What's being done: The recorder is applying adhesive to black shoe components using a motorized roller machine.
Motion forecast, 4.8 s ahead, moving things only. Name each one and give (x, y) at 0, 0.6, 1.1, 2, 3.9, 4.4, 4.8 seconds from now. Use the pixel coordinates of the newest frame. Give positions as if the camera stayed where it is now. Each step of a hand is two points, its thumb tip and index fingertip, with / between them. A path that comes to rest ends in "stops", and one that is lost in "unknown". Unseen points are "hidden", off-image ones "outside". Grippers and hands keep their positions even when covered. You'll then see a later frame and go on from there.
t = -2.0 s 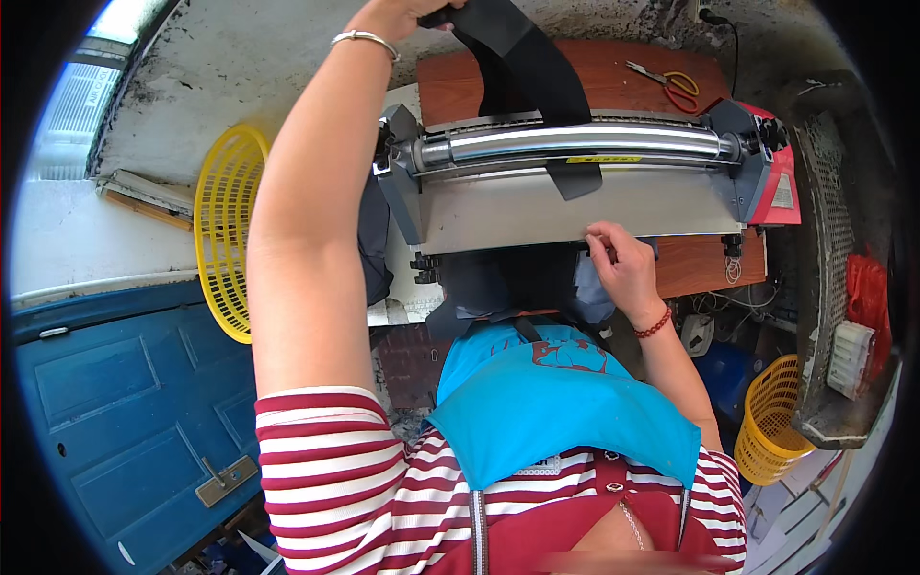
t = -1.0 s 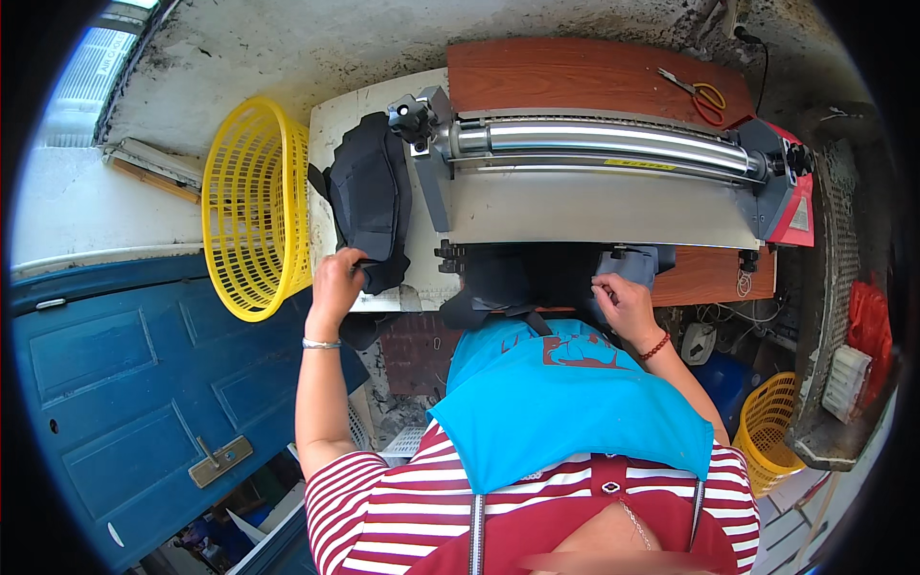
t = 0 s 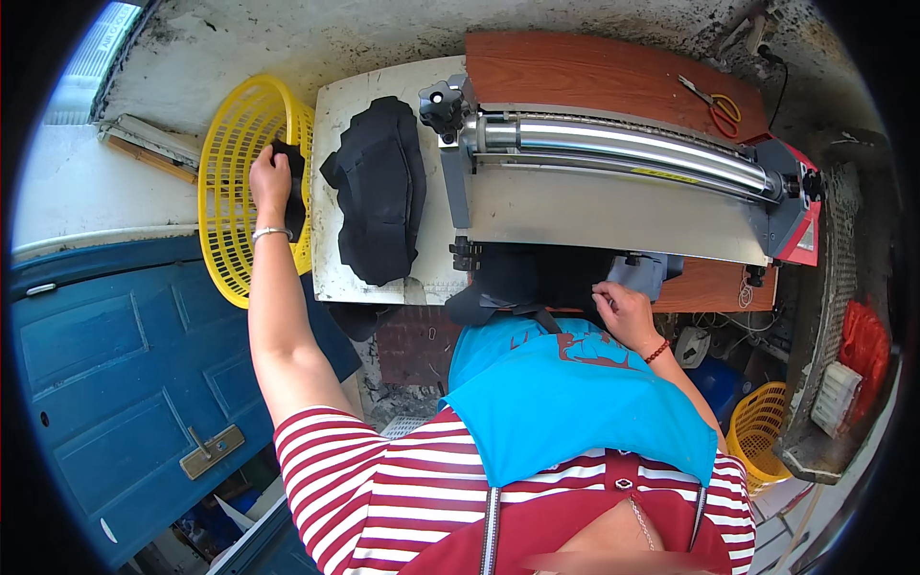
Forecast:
bunch of black shoe pieces: (375, 190) (382, 180) (391, 153) stops
black shoe piece: hidden hidden (532, 266) (513, 267) (609, 90) (599, 105) hidden
black shoe piece: hidden hidden hidden hidden (586, 252) (631, 214) (631, 196)
left hand: (278, 153)/(275, 148) (367, 200)/(368, 171) (377, 221)/(366, 200) (602, 147)/(611, 138) outside (581, 103)/(566, 101) (584, 8)/(577, 8)
right hand: (597, 298)/(597, 292) (600, 301)/(601, 294) (561, 282)/(563, 251) (534, 271)/(531, 254) (605, 266)/(608, 245) (650, 211)/(654, 201) (545, 278)/(545, 263)

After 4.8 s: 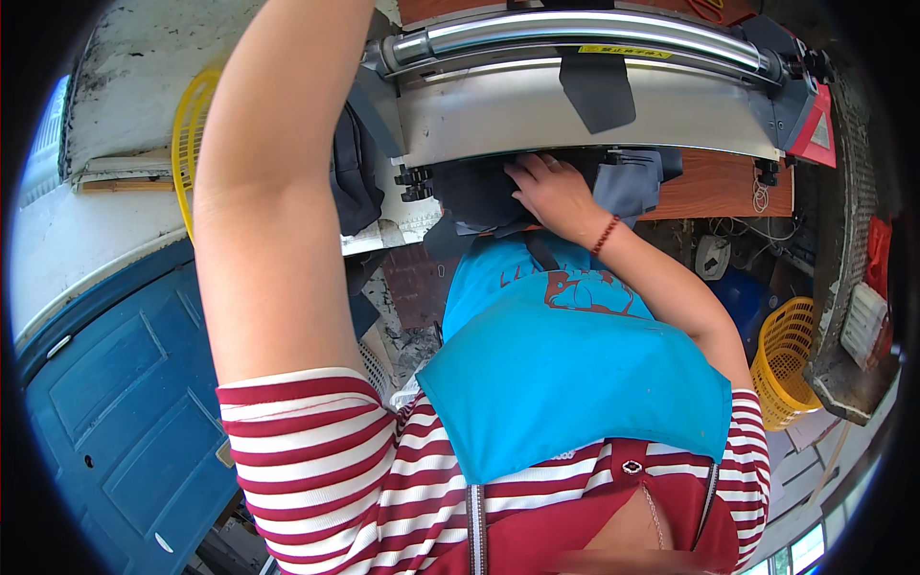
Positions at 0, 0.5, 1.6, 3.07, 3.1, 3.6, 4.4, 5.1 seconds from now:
black shoe piece: (595, 86) hidden outside outside outside outside outside outside
black shoe piece: hidden (490, 195) (584, 92) (540, 9) (540, 12) (552, 1) outside outside
right hand: (519, 195)/(514, 178) (510, 192)/(507, 186) (600, 130)/(604, 125) outside outside outside outside outside

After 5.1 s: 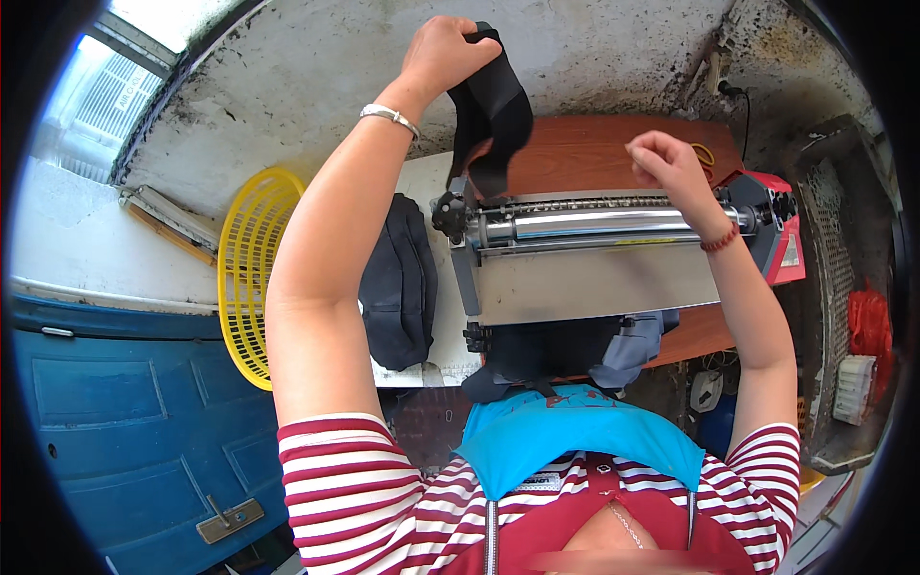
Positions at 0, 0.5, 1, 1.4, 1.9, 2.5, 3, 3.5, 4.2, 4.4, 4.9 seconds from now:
black shoe piece: (469, 122) (493, 136) (516, 150) (532, 160) (566, 171) (540, 166) (514, 161) hidden hidden hidden hidden
black shoe piece: hidden (545, 335) (523, 345) (549, 351) (605, 285) (623, 248) (567, 153) hidden hidden hidden hidden
black shoe piece: hidden hidden hidden hidden hidden (524, 342) (564, 334) (613, 279) (615, 232) (597, 175) hidden
black shoe piece: hidden hidden hidden hidden hidden hidden hidden hidden (518, 340) (526, 348) (602, 281)
bunch of black shoe pieces: hidden hidden hidden hidden hidden hidden hidden (571, 169) (534, 184) (525, 169) (515, 159)
left hand: (484, 46)/(470, 42) (478, 52)/(487, 31) (489, 70)/(502, 38) (486, 66)/(510, 64) (576, 192)/(554, 197) (545, 92)/(535, 96) (483, 49)/(508, 37) (574, 189)/(559, 189) (502, 81)/(501, 64) (475, 66)/(482, 35) (570, 189)/(549, 182)
right hand: (632, 150)/(627, 156) (575, 357)/(573, 344) (540, 344)/(537, 331) (578, 337)/(579, 329) (618, 268)/(618, 260) (542, 347)/(540, 336) (586, 330)/(588, 319) (621, 261)/(624, 253) (534, 344)/(536, 335) (544, 352)/(547, 344) (617, 265)/(618, 255)

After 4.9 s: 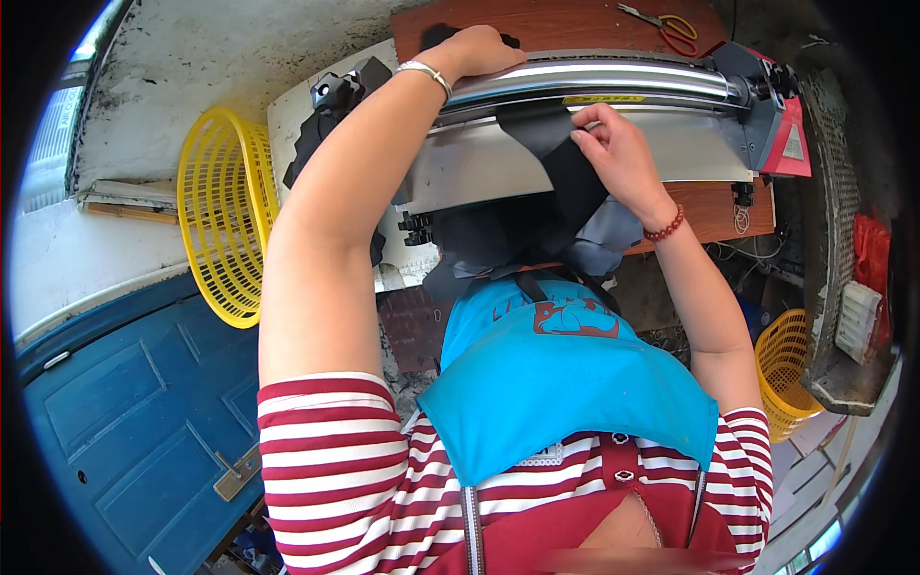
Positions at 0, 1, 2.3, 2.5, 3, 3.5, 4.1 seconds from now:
black shoe piece: (558, 155) (532, 47) hidden hidden hidden hidden hidden
black shoe piece: hidden (474, 232) (565, 153) (562, 135) (505, 49) hidden hidden
black shoe piece: hidden hidden hidden (476, 235) (485, 242) (492, 236) (565, 144)
bunch of black shoe pieces: (443, 36) (459, 58) (495, 49) (477, 56) (413, 65) (458, 40) (510, 42)
left hand: (512, 59)/(489, 55) outside (489, 35)/(480, 35) outside outside outside (514, 56)/(499, 74)
right hand: (574, 136)/(574, 125) (500, 216)/(493, 209) (586, 161)/(586, 150) (516, 242)/(510, 228) (508, 233)/(505, 226) (530, 223)/(528, 216) (587, 135)/(586, 134)

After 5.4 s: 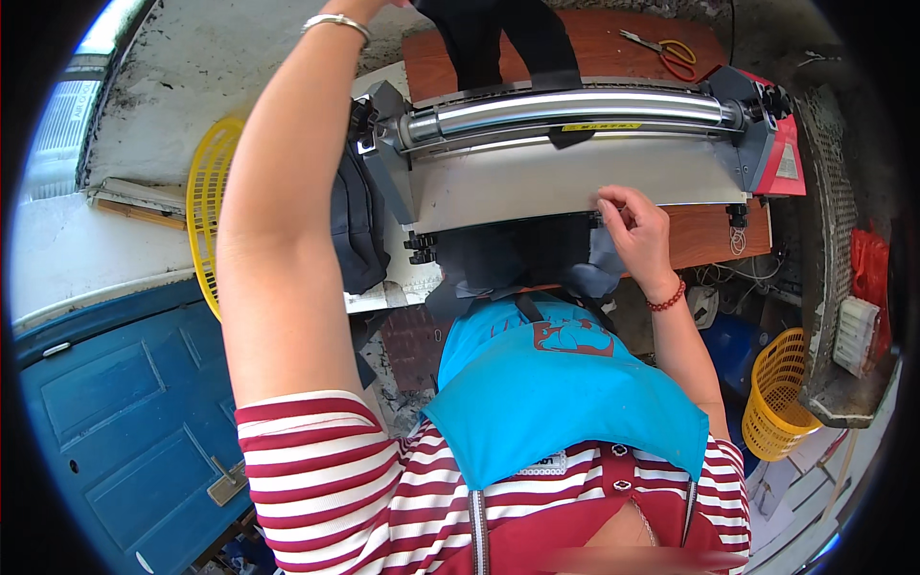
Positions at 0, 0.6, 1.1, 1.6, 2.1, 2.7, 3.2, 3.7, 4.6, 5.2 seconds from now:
bunch of black shoe pieces: (471, 40) (268, 42) (329, 203) (338, 214) (321, 207) (326, 164) stops
black shoe piece: hidden hidden hidden hidden (492, 258) (492, 251) (559, 200) (578, 172) (525, 75) hidden
black shoe piece: hidden hidden hidden hidden hidden hidden hidden hidden (544, 228) (569, 170)
left hand: outside (214, 23)/outside (324, 279)/(327, 266) (347, 290)/(347, 275) (339, 262)/(340, 253) (331, 239)/(330, 230) (466, 99)/(476, 99) (525, 77)/(518, 72) outside (521, 77)/(504, 78)
right hand: (600, 205)/(599, 194) (594, 240)/(592, 232) (583, 258)/(581, 251) (554, 273)/(552, 268) (514, 253)/(505, 233) (517, 257)/(516, 252) (587, 202)/(588, 189) (593, 162)/(597, 151) (571, 234)/(574, 218) (590, 166)/(593, 160)

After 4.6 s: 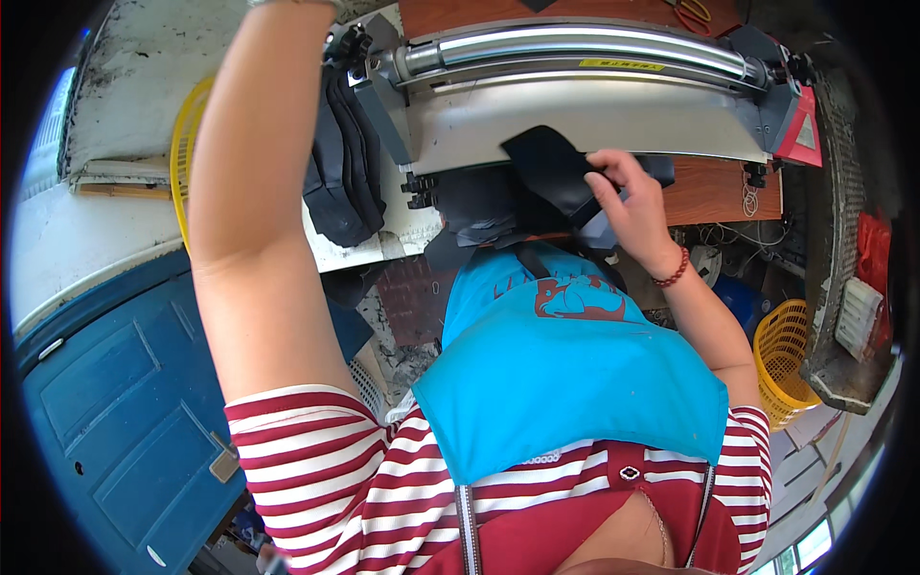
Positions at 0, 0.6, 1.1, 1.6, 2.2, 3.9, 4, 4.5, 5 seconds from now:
black shoe piece: (555, 172) (583, 112) (573, 78) hidden hidden hidden hidden hidden hidden
black shoe piece: hidden hidden (479, 196) (505, 200) (582, 109) hidden hidden hidden hidden
black shoe piece: hidden hidden hidden hidden hidden (574, 128) (584, 125) (578, 97) (523, 6)
black shoe piece: hidden hidden hidden hidden hidden hidden hidden (485, 196) (521, 189)
right hand: (585, 181)/(589, 163) (606, 108)/(609, 102) (505, 191)/(499, 171) (541, 192)/(541, 183) (610, 105)/(616, 98) (591, 112)/(588, 99) (593, 106)/(592, 93) (514, 187)/(510, 172) (556, 191)/(561, 180)

